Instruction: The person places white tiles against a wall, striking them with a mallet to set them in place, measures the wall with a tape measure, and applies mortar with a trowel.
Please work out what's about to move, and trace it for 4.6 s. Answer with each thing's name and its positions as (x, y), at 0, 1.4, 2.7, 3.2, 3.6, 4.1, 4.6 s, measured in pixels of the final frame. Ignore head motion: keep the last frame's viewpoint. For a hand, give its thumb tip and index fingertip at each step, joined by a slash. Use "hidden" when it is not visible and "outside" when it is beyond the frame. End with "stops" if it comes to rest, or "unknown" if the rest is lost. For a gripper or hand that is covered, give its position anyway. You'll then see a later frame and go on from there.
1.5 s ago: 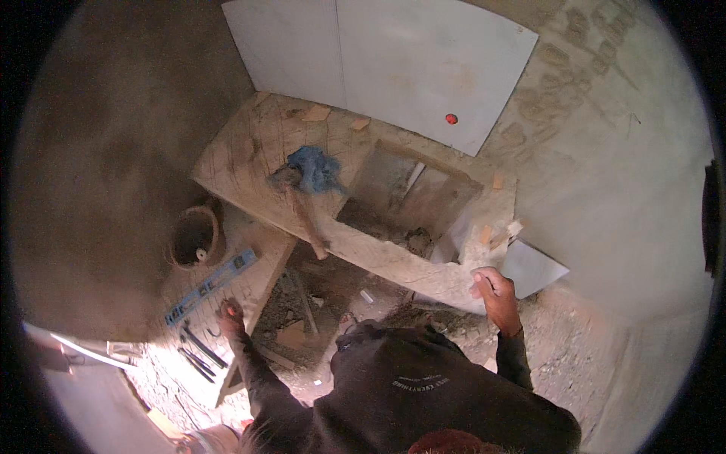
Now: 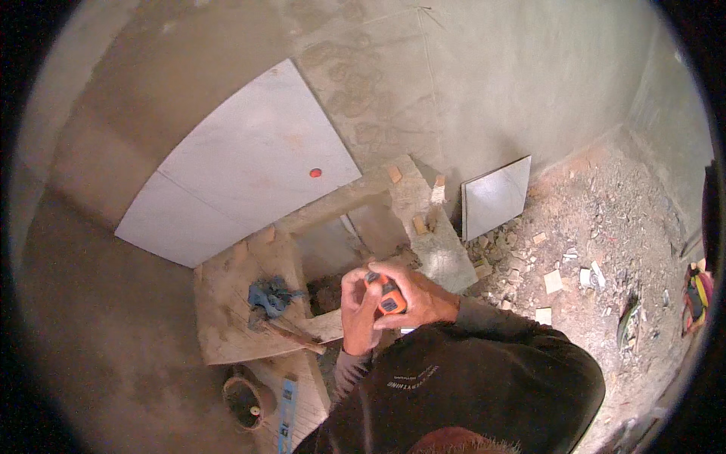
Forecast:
orange and black tape measure: (387, 294) (489, 34) (506, 59) (500, 122) (494, 129) (493, 134) (489, 133)
left hand: (375, 287)/(369, 274) (313, 65)/(316, 68) (301, 83)/(311, 85) (364, 175)/(367, 179) stops
right hand: (381, 330)/(375, 264) (511, 47)/(500, 30) (503, 62)/(496, 47) (506, 134)/(492, 121) (500, 139)/(487, 126) (502, 146)/(490, 134) (502, 149)/(490, 136)

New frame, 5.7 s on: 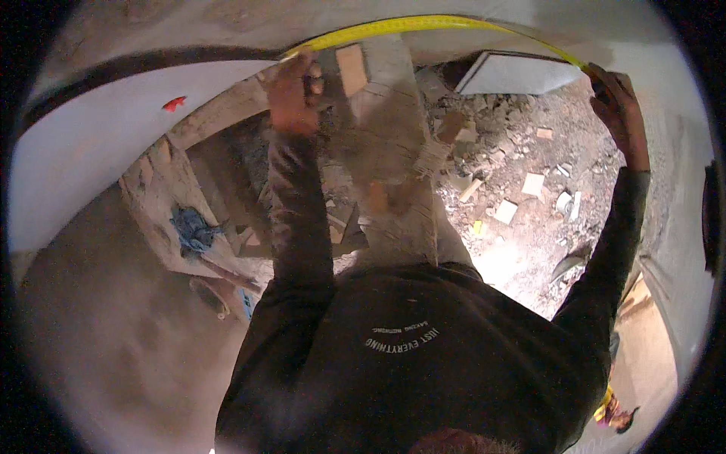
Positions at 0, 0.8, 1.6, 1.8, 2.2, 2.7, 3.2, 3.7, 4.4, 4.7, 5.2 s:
orange and black tape measure: (600, 86) (636, 210) (493, 299) (492, 317) (295, 365) (228, 317) (259, 294) (230, 328) hidden hidden hidden
rubber mallet with wooden handle: (212, 267) (212, 267) (212, 267) (212, 267) (212, 267) (212, 267) (214, 249) (181, 268) (149, 314) (73, 323) (43, 261)
left hand: (309, 56)/(312, 56) (271, 74)/(276, 70) (424, 230)/(431, 213) (392, 286)/(397, 273) (292, 325)/(307, 291) (243, 293)/(241, 289) (270, 275)/(259, 278) (182, 261)/(177, 254) (51, 182)/(36, 203) (39, 213)/(29, 233) (47, 208)/(31, 235)
right hand: (600, 100)/(593, 67) (593, 167)/(601, 136) (500, 281)/(507, 260) (508, 301)/(518, 272) (327, 327)/(319, 293) (248, 307)/(244, 296) (243, 254)/(237, 237) (215, 273)/(215, 259) (203, 317)/(209, 297) (106, 334)/(96, 318) (40, 263)/(30, 265)

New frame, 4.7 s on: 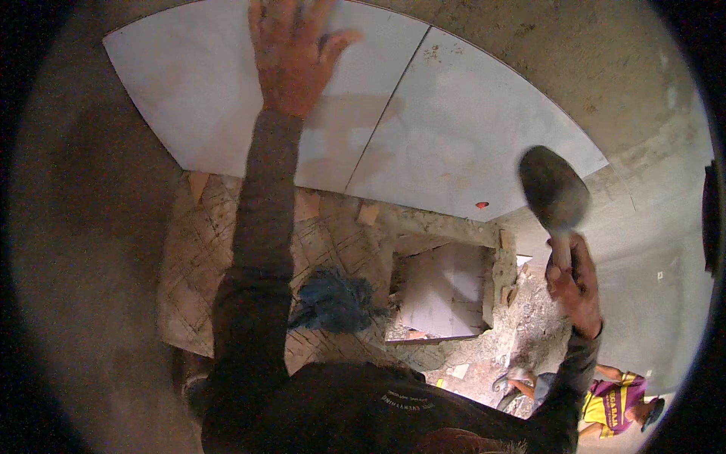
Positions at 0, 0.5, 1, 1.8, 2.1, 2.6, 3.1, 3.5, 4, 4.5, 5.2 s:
rubber mallet with wooden handle: (559, 221) (463, 91) (401, 129) hidden hidden hidden (437, 7) (428, 1) outside (603, 192) (527, 218)
left hand: (361, 37)/outside (346, 56)/outside (338, 71)/outside (319, 27)/outside stops
right hand: (554, 266)/(553, 246) (514, 121)/(521, 96) (457, 142)/(475, 122) (548, 22)/(545, 3) outside (528, 10)/outside outside outside outside (603, 229)/(593, 212) (527, 253)/(522, 233)

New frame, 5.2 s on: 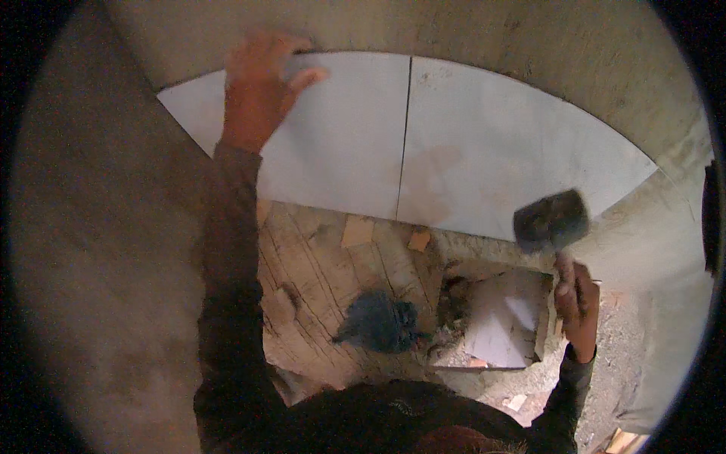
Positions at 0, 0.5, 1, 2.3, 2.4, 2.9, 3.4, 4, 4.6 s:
rubber mallet with wooden handle: (559, 247) (529, 266) (546, 258) (535, 209) (526, 211) (516, 208) (448, 303) (347, 318) (353, 321)
mortar trowel with wooden handle: hidden hidden hidden hidden hidden hidden hidden (284, 410) (283, 390)
left hand: (322, 70)/(304, 42) (365, 74)/(347, 41) (455, 85)/(455, 49) (484, 88)/(465, 52) (490, 89)/(470, 55) (472, 83)/(467, 60) (277, 345)/(276, 336) (336, 434)/(337, 434) (269, 423)/(263, 418)
right hand: (563, 286)/(562, 263) (535, 295)/(531, 288) (541, 280)/(532, 279) (511, 220)/(521, 214) (502, 217)/(517, 207) (491, 226)/(501, 218) (450, 325)/(452, 312) (351, 317)/(350, 301) (285, 397)/(276, 389)

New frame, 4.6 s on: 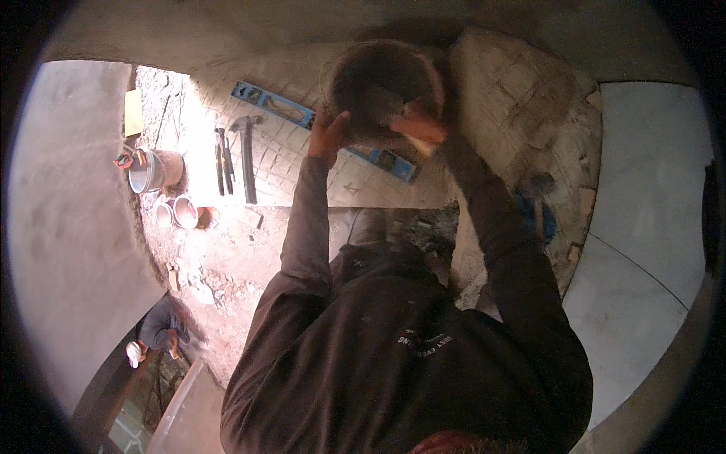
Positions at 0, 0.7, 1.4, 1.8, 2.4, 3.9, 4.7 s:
mortar trowel with wooden handle: (397, 117) (423, 122) (423, 127) (424, 121) (532, 168) hidden hidden
round mortar bucket: (383, 92) (402, 104) (406, 102) (410, 99) (395, 64) stops
left hand: (349, 111)/(343, 98) (369, 125)/(357, 102) (363, 122)/(354, 102) (368, 108)/(360, 87) (321, 108)/(312, 93) (702, 243)/(705, 245) (697, 249)/(697, 234)
right hand: (394, 125)/(396, 107) (435, 144)/(437, 130) (430, 154)/(433, 138) (431, 145)/(435, 131) (548, 227)/(540, 199) (667, 352)/(673, 356) (667, 352)/(674, 353)

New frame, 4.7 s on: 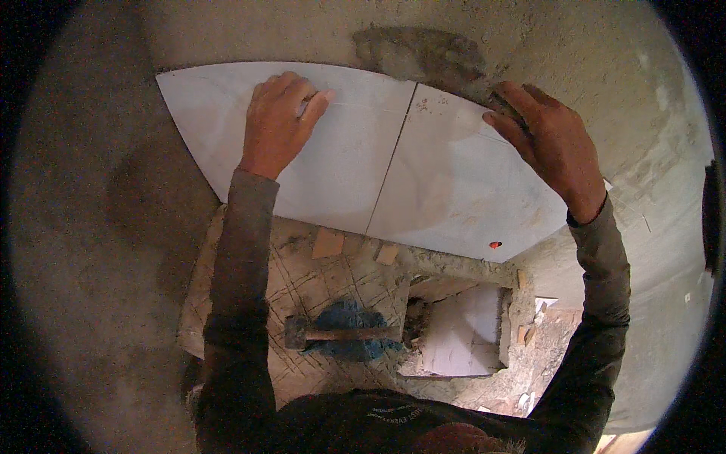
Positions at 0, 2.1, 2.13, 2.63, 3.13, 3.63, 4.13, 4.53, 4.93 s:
mortar trowel with wooden handle: (456, 62) (449, 68) (455, 51) (435, 68) (427, 63) (417, 53) (469, 78) (412, 52) (379, 45)
right hand: (495, 120)/(499, 94) (499, 93)/(498, 60) (500, 91)/(500, 57) (488, 109)/(485, 78) (479, 90)/(478, 61) (462, 80)/(460, 48) (518, 127)/(514, 97) (460, 73)/(459, 42) (420, 69)/(423, 43)

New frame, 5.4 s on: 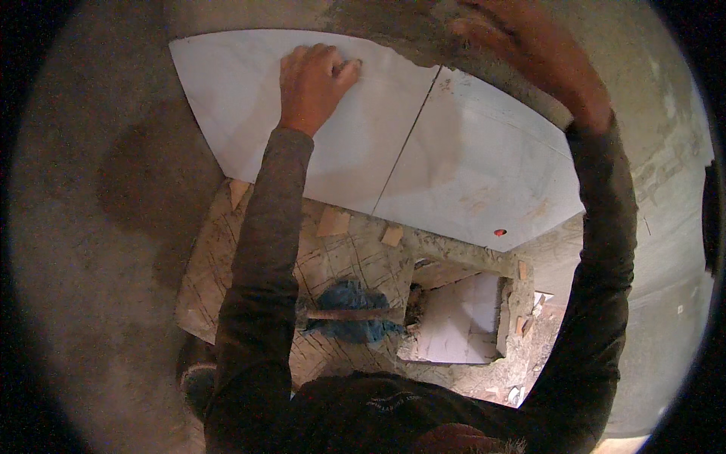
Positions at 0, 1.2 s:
mortar trowel with wooden handle: (414, 18) (479, 38)
right hand: (468, 30)/(470, 4) (525, 93)/(525, 59)

